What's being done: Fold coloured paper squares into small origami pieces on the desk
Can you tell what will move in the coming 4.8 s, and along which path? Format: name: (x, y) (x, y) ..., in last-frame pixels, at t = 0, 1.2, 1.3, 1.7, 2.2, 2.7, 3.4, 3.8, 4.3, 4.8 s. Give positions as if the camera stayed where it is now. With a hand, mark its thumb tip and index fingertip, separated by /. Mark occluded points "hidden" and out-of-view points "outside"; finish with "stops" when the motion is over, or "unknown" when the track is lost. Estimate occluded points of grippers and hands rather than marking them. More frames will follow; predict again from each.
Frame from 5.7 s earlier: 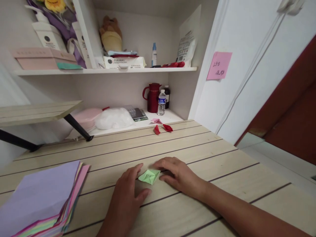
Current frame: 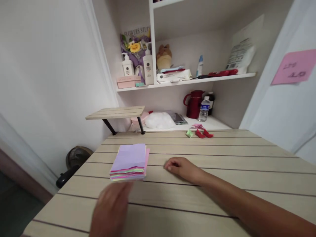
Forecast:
left hand: (129, 195)/(137, 184) (134, 172)/(134, 157) (134, 171)/(134, 157) (134, 167)/(133, 156) (133, 169)/(133, 158) (128, 164)/(131, 158) (134, 170)/(132, 158) (131, 166)/(130, 162) stops
right hand: (168, 167)/(166, 170) (151, 159)/(144, 156) (151, 160)/(144, 155) (148, 159)/(148, 161) (151, 164)/(145, 167) (151, 165)/(145, 167) (146, 169)/(137, 167) (148, 165)/(141, 160) (147, 168)/(142, 164) (145, 168)/(142, 164)

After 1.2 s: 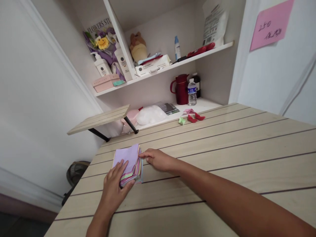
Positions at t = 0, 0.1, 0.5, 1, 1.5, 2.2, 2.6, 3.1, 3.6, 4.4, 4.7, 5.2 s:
lilac paper square: hidden hidden hidden hidden hidden hidden hidden hidden hidden (134, 176) (134, 175) (135, 160)
left hand: (131, 178)/(128, 163) (130, 177)/(128, 162) (128, 174)/(126, 162) (128, 176)/(126, 164) (120, 173)/(125, 165) (128, 177)/(125, 165) (124, 174)/(124, 169) (126, 175)/(125, 170) (125, 174)/(125, 170) (125, 173)/(124, 167) (125, 175)/(122, 164) (116, 174)/(118, 167)
right hand: (146, 160)/(138, 158) (145, 161)/(137, 158) (142, 161)/(143, 162) (146, 165)/(140, 170) (147, 167)/(140, 171) (142, 172)/(132, 173) (143, 167)/(134, 165) (143, 170)/(136, 168) (141, 171)/(137, 168) (139, 170)/(136, 169) (137, 169)/(136, 171) (142, 161)/(142, 164)

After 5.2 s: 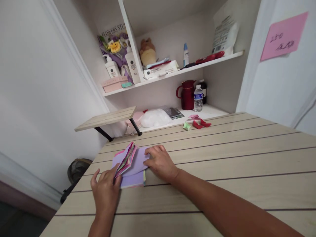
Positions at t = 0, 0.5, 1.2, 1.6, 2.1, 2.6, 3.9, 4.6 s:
lilac paper square: (139, 161) (180, 174) (240, 228) outside (239, 225) (232, 216) (235, 180) (225, 189)
left hand: (119, 174)/(122, 167) (121, 183)/(128, 170) outside unknown
right hand: (145, 163)/(145, 166) (199, 179)/(197, 187) outside outside (263, 224)/(252, 213) (252, 209)/(237, 190) (262, 208)/(250, 179) (248, 200)/(247, 198)

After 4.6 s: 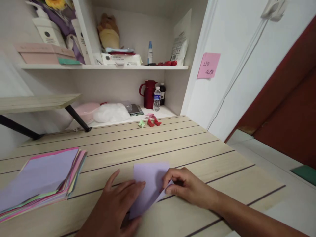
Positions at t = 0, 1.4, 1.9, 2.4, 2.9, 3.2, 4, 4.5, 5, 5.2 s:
lilac paper square: (151, 186) (143, 173) (146, 172) (143, 175) (143, 175) (144, 174) (143, 174) (141, 176) stops
left hand: (135, 211)/(146, 185) (131, 172)/(128, 162) (138, 179)/(142, 164) (147, 190)/(150, 178) (146, 190)/(150, 178) (144, 190)/(150, 177) (143, 188)/(149, 178) (146, 187)/(150, 179) stops
right hand: (164, 193)/(165, 191) (149, 168)/(147, 162) (148, 171)/(145, 164) (148, 167)/(145, 163) (148, 166)/(148, 157) (152, 171)/(155, 163) (149, 170)/(154, 168) (146, 166)/(153, 172) stops

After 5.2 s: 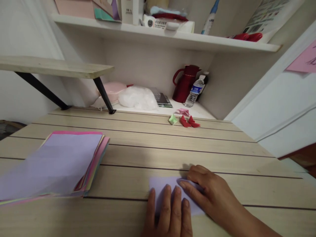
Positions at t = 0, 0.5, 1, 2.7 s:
left hand: (183, 217)/(186, 204) (182, 213)/(185, 202) (179, 214)/(181, 196) (170, 210)/(175, 192)

